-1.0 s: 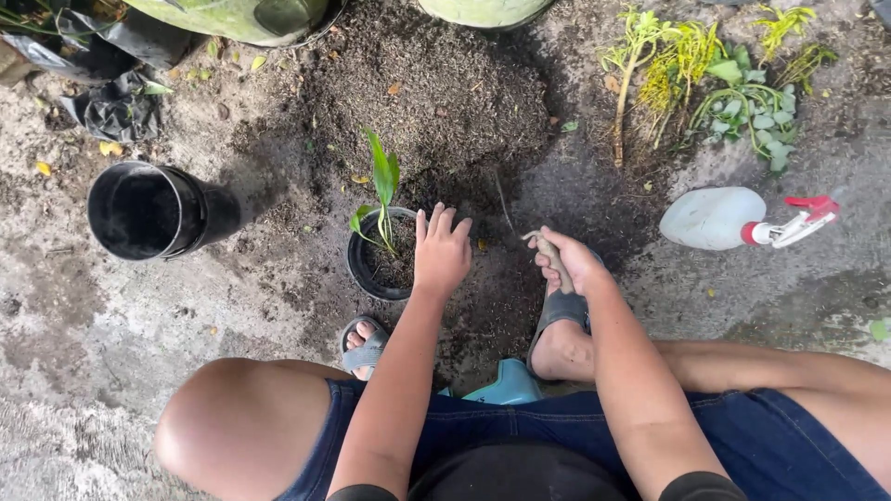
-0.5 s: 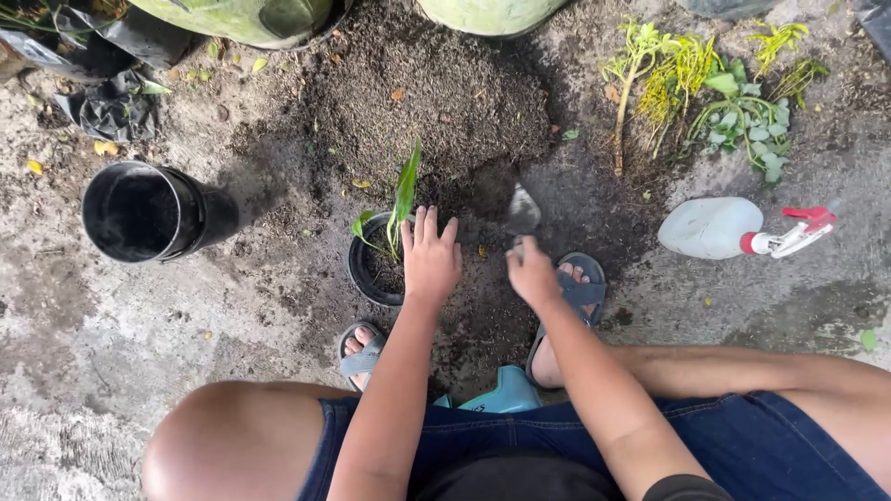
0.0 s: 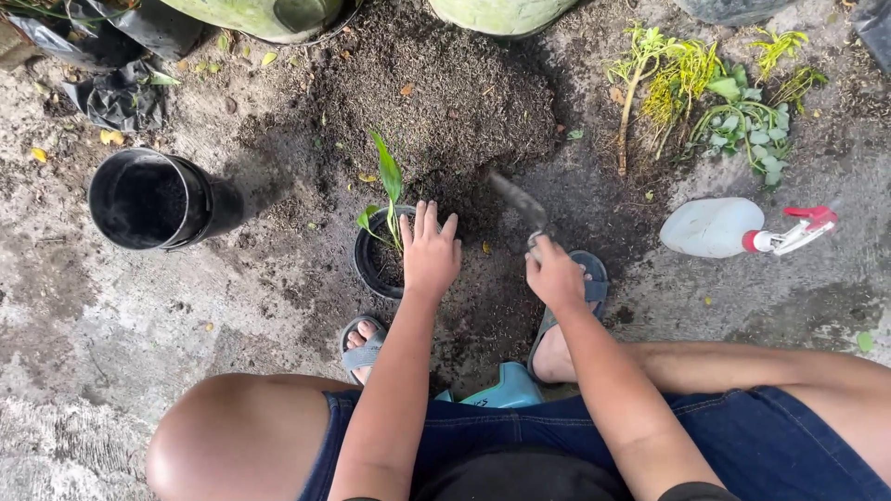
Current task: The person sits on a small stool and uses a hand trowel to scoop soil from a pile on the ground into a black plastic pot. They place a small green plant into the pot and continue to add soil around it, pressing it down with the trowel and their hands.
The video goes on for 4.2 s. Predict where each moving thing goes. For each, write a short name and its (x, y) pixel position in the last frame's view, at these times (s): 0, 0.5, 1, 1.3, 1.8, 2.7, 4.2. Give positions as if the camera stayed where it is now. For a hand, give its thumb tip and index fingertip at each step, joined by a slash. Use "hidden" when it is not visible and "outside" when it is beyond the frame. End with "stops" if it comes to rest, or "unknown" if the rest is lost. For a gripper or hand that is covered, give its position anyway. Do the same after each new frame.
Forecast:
metal hand trowel: (529, 213) (499, 229) (497, 226) (486, 266) (418, 302) (416, 316) (400, 296)
small green plant with long leaves: (390, 192) (390, 192) (390, 192) (390, 192) (399, 201) (383, 207) (384, 225)
left hand: (458, 244)/(453, 217) (451, 231)/(448, 210) (364, 243)/(364, 224) (371, 255)/(369, 247) (418, 247)/(399, 227) (391, 234)/(391, 230) (388, 238)/(386, 230)
right hand: (533, 256)/(535, 242) (497, 249)/(507, 243) (513, 251)/(520, 241) (511, 295)/(525, 274) (438, 322)/(447, 312) (419, 307)/(423, 311) (421, 304)/(430, 292)

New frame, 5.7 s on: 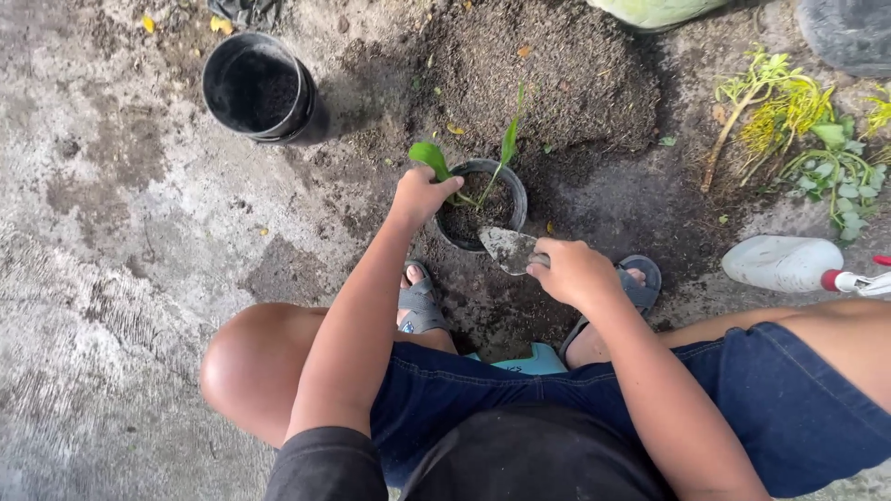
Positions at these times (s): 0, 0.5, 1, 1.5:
metal hand trowel: (518, 253) (539, 249) (575, 241) (602, 217)
small green plant with long leaves: (471, 178) (487, 165) (495, 149) (500, 149)
left hand: (458, 186)/(446, 186) (450, 194)/(438, 180) (496, 210)/(494, 196) (506, 235)/(535, 234)
right hand: (533, 268)/(536, 257) (565, 261)/(568, 249) (606, 259)/(606, 247) (610, 237)/(618, 231)

